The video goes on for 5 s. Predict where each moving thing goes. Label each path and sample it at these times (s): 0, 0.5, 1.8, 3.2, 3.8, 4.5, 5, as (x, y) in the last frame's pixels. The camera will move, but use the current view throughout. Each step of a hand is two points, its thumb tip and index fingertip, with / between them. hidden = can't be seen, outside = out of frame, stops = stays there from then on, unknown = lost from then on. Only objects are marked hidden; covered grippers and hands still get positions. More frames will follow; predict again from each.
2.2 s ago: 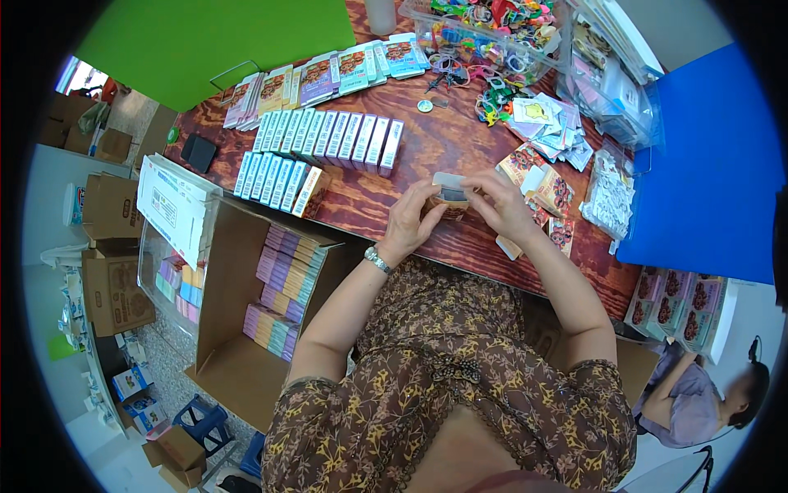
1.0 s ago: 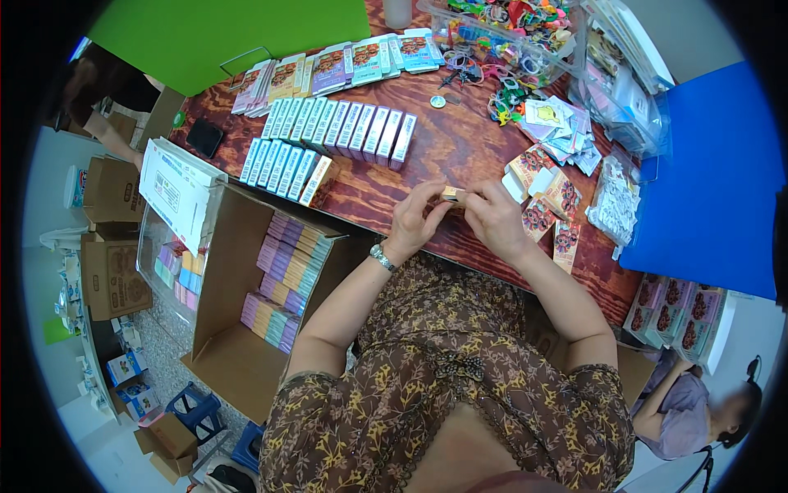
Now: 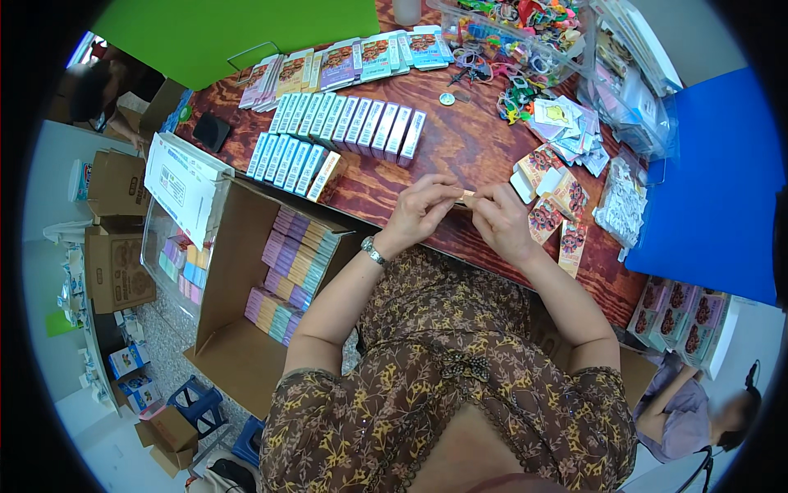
orange printed carton: (464, 200) (461, 204) (462, 202) (467, 209) (462, 204) (454, 201) (435, 216)
left hand: (451, 201)/(459, 192) (447, 208)/(460, 196) (463, 214)/(457, 174) (481, 221)/(462, 185) (475, 208)/(458, 176) (457, 221)/(447, 180) (427, 206)/(429, 180)
right hand: (477, 211)/(471, 202) (478, 219)/(467, 209) (469, 207)/(470, 200) (474, 202)/(468, 189) (463, 209)/(458, 187) (463, 208)/(458, 175) (453, 215)/(442, 193)

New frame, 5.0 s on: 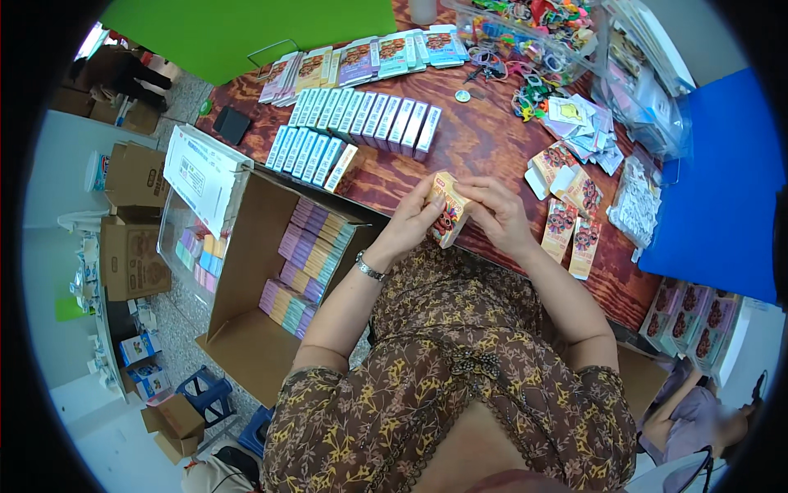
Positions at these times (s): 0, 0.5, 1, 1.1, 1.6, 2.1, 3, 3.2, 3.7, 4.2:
orange printed carton: (448, 210) (371, 177) (369, 177) (360, 178) stops
orange printed carton: (581, 191) (574, 190) (574, 164) (542, 158) (475, 180) (485, 191) (471, 184) (474, 187) (472, 185) (473, 176)
yellow card packet: (568, 111) (568, 111) (568, 111) (568, 111) (565, 110) (569, 108) (470, 187) (471, 191) (471, 190) (475, 173)
yellow charm keychain: hidden hidden hidden hidden hidden hidden hidden hidden (528, 107) (509, 132)
left hand: (440, 199)/(442, 174) (365, 174)/(363, 156) (397, 173)/(387, 144) (457, 195)/(438, 151) (498, 207)/(459, 151) (493, 208)/(478, 171) (481, 201)/(459, 160) (484, 206)/(461, 165) (484, 205)/(459, 166) (484, 190)/(460, 157)
right hand: (465, 208)/(455, 186) (570, 177)/(574, 153) (575, 179)/(578, 160) (543, 176)/(547, 158) (560, 115)/(574, 108) (582, 114)/(586, 111) (521, 127)/(518, 116) (524, 102)/(528, 99) (533, 97)/(537, 97) (519, 121)/(520, 119)

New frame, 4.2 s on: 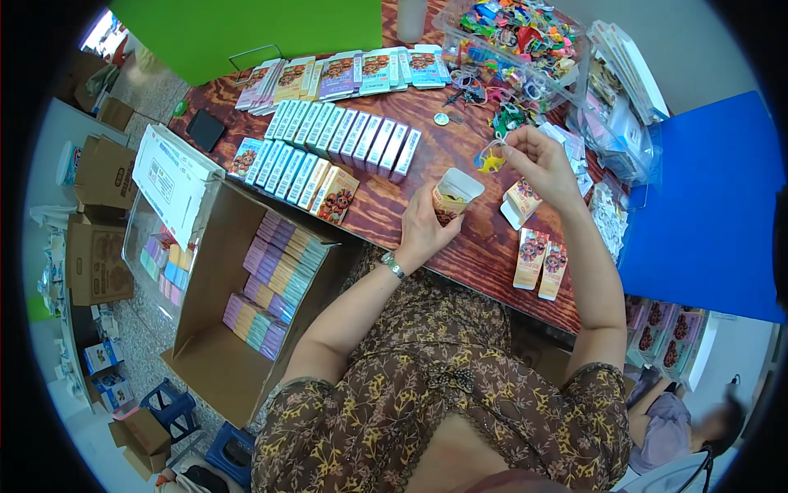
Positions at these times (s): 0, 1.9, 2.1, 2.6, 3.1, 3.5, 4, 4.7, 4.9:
orange printed carton: (452, 201) (427, 208) (429, 211) (429, 208) (431, 208) (429, 208) (477, 216) (456, 218) (450, 224)
small white sachet: hidden hidden hidden hidden hidden (599, 224) (513, 203) hidden hidden
left hand: (459, 214)/(438, 180) (442, 227)/(422, 186) (443, 226)/(425, 186) (444, 227)/(424, 185) (444, 226)/(425, 185) (444, 228)/(423, 186) (475, 229)/(468, 189) (468, 232)/(448, 192) (459, 240)/(444, 208)
right hand: (503, 149)/(502, 147) (615, 212)/(616, 215) (618, 221)/(619, 221) (610, 237)/(605, 231) (580, 225)/(586, 219) (592, 224)/(597, 223) (515, 212)/(517, 197) (479, 229)/(483, 213) (471, 234)/(473, 223)

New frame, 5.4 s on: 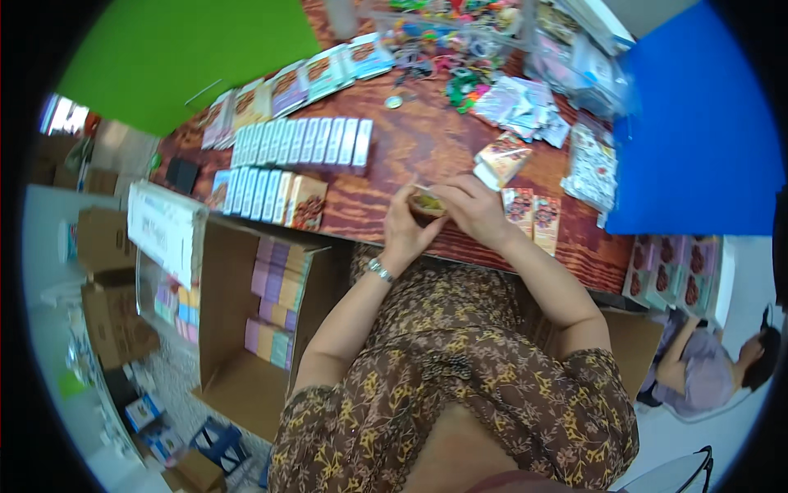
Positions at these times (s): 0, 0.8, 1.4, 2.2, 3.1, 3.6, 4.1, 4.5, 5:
orange printed carton: (426, 206) (422, 203) (427, 204) (434, 204) (411, 198) (312, 199) (309, 206) stops
orange printed carton: (504, 158) (504, 158) (504, 158) (504, 158) (504, 158) (500, 156) (456, 174) (430, 193) (427, 186)
left hand: (441, 216)/(412, 185) (440, 217)/(405, 173) (442, 216)/(416, 174) (442, 217)/(421, 180) (409, 209)/(397, 186) (319, 195)/(309, 171) (459, 219)/(429, 174) (446, 207)/(401, 156) (444, 197)/(410, 162)
right hand: (442, 203)/(433, 190) (436, 209)/(423, 199) (442, 212)/(439, 186) (450, 205)/(447, 197) (472, 195)/(468, 170) (501, 166)/(505, 142) (461, 173)/(464, 145) (441, 203)/(442, 181) (490, 111)/(506, 92)

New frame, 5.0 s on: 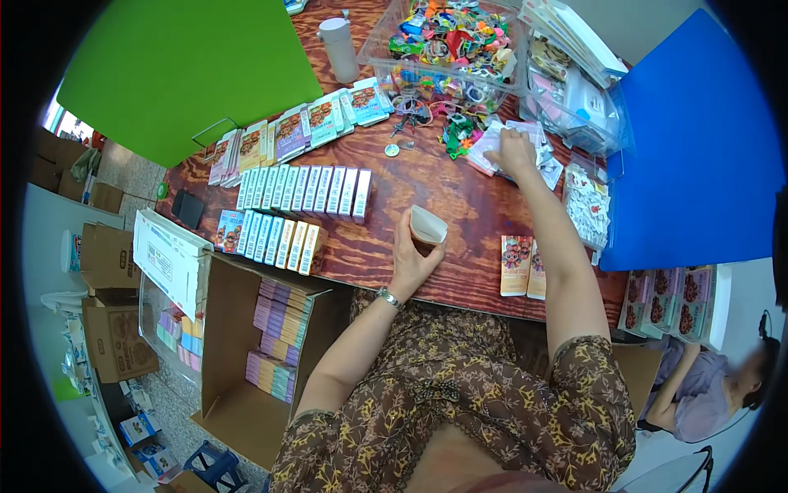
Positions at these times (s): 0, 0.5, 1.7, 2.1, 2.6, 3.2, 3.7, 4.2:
pale pink card packet: (507, 142) (511, 154) (425, 227) (425, 229) (427, 230) (430, 231) (429, 229) hidden
green charm keychain: (454, 138) (454, 138) (454, 138) (454, 135) (430, 137) (408, 164) (396, 153) (432, 215)
right hand: (489, 153)/(505, 133) (520, 146)/(530, 141) (440, 221)/(436, 210) (453, 143)/(459, 129) (439, 124)/(429, 118) (414, 168)/(411, 160) (396, 153)/(396, 140) (432, 218)/(435, 208)

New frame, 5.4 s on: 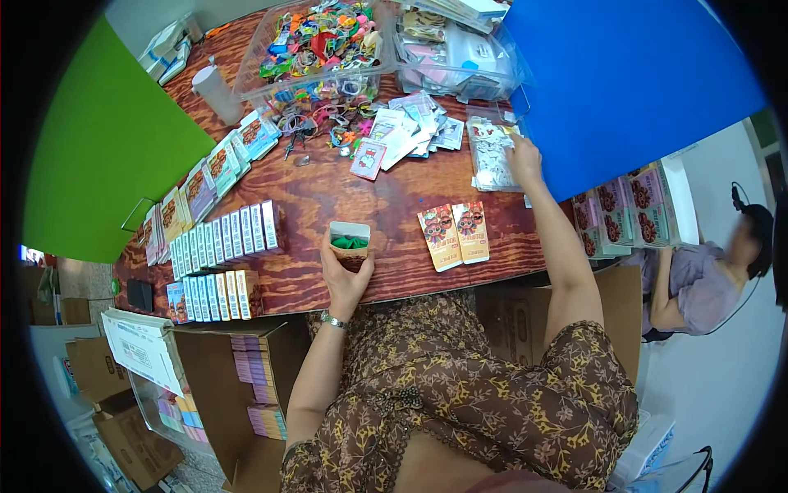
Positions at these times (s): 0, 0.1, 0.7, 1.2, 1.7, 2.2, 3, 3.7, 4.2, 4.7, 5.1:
small white sachet: hidden hidden hidden hidden hidden (489, 175) (354, 232) hidden hidden hidden hidden
left hand: (369, 256)/(332, 229) (367, 254)/(329, 231) (366, 257)/(327, 231) (366, 256)/(327, 231) (369, 257)/(329, 231) (370, 256)/(330, 229) (379, 252)/(330, 222) (374, 251)/(325, 226) (373, 253)/(337, 234) (346, 257)/(339, 246) (346, 257)/(335, 248)
right hand: (504, 147)/(508, 136) (507, 152)/(512, 141) (485, 177)/(484, 165) (487, 173)/(490, 165) (489, 172)/(490, 164) (487, 183)/(488, 174) (365, 234)/(359, 221) (364, 246)/(343, 235) (377, 244)/(366, 236) (366, 232)/(359, 227) (362, 246)/(353, 239)

